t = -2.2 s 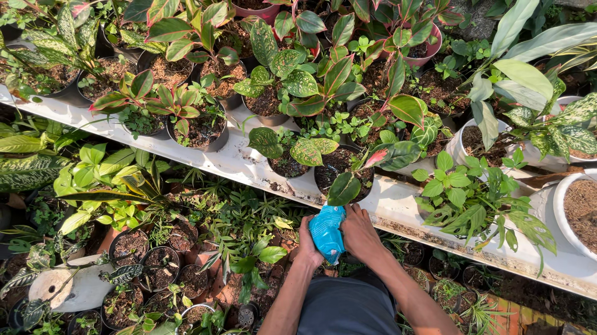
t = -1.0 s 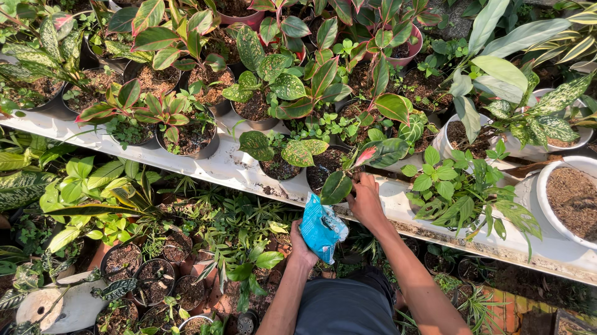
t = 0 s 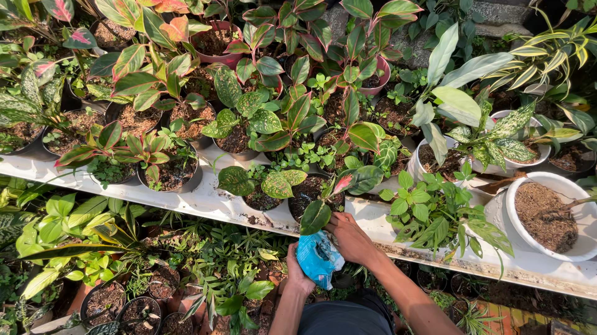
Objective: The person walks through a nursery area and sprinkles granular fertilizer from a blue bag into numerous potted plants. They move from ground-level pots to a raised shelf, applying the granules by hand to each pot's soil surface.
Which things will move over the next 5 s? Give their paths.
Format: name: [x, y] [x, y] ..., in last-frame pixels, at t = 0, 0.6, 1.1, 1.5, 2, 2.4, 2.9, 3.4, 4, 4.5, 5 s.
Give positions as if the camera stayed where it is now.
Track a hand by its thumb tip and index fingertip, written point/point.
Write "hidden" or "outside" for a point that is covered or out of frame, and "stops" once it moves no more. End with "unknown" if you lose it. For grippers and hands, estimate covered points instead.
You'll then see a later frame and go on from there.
blue fertilizer bag: [318, 259] [375, 229] [352, 200] [348, 199] [349, 199] [351, 197] [350, 200] [348, 199] [353, 197] stops
left hand: [295, 242]/[315, 239] [356, 205]/[372, 208] [328, 183]/[351, 174] [325, 185]/[344, 173] [326, 184]/[341, 171] [328, 185]/[344, 170] [326, 186]/[340, 170] [324, 187]/[340, 171] [332, 188]/[346, 178] [333, 191]/[344, 181] [331, 193]/[348, 183]
right hand: [338, 243]/[322, 225] [391, 196]/[386, 190] [373, 186]/[368, 174] [366, 191]/[354, 181] [362, 175]/[353, 171] [359, 180]/[349, 166] [362, 181]/[354, 174] [359, 183]/[355, 174] [392, 198]/[386, 189] [380, 209]/[376, 200] [380, 191]/[377, 186]

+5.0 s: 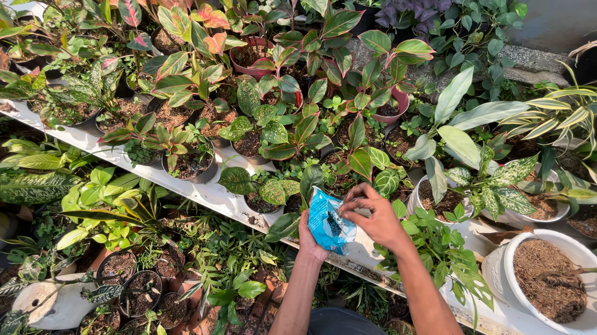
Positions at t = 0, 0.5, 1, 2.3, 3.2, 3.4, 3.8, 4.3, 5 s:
blue fertilizer bag: [329, 221] [328, 221] [327, 221] [334, 228] [409, 268] [415, 277] [432, 295] [436, 300] [436, 304]
left hand: [308, 209]/[327, 204] [308, 208]/[325, 205] [307, 208]/[324, 205] [315, 213]/[334, 203] [389, 235]/[412, 239] [397, 244]/[422, 247] [410, 260]/[435, 262] [409, 269]/[434, 271] [409, 275]/[430, 276]
right hand: [343, 216]/[342, 211] [346, 186]/[350, 180] [351, 200]/[347, 191] [338, 198]/[338, 190] [454, 227]/[466, 213] [446, 232]/[454, 212] [444, 223]/[439, 217] [434, 208]/[434, 206] [471, 234]/[471, 222]

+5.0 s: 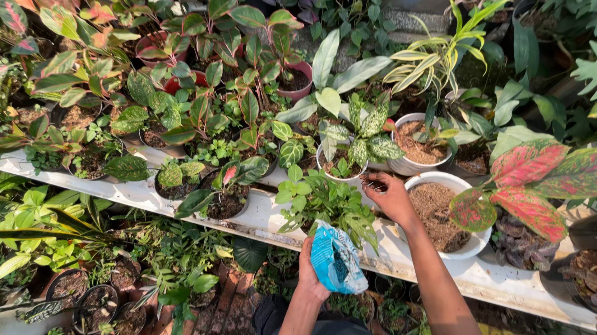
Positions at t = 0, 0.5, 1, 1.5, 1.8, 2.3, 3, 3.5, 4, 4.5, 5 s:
blue fertilizer bag: [337, 260] [341, 264] [343, 259] [342, 259] [344, 259] [333, 251] [333, 250] [331, 251] [332, 251] [329, 249] [328, 247]
left hand: [311, 238]/[330, 236] [321, 240]/[339, 241] [323, 238]/[341, 240] [322, 237]/[338, 239] [323, 239]/[338, 240] [310, 235]/[328, 234] [307, 236]/[327, 231] [305, 236]/[323, 232] stops
right hand: [364, 189]/[367, 178] [364, 275]/[362, 258] [361, 279]/[360, 274] [362, 274]/[359, 272] [363, 273]/[359, 272] [354, 264]/[353, 255] [354, 174]/[359, 174] [344, 165]/[347, 160] [355, 174]/[357, 175] [362, 185]/[356, 177] [361, 178]/[365, 171]

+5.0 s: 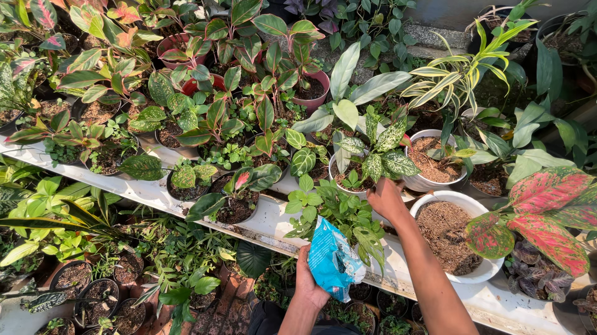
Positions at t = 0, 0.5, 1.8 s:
blue fertilizer bag: [334, 260] [330, 261] outside
left hand: [308, 245]/[329, 241] [303, 244]/[326, 239] outside/[222, 328]
right hand: [371, 192]/[375, 186] [375, 233]/[371, 228] [241, 331]/[232, 326]

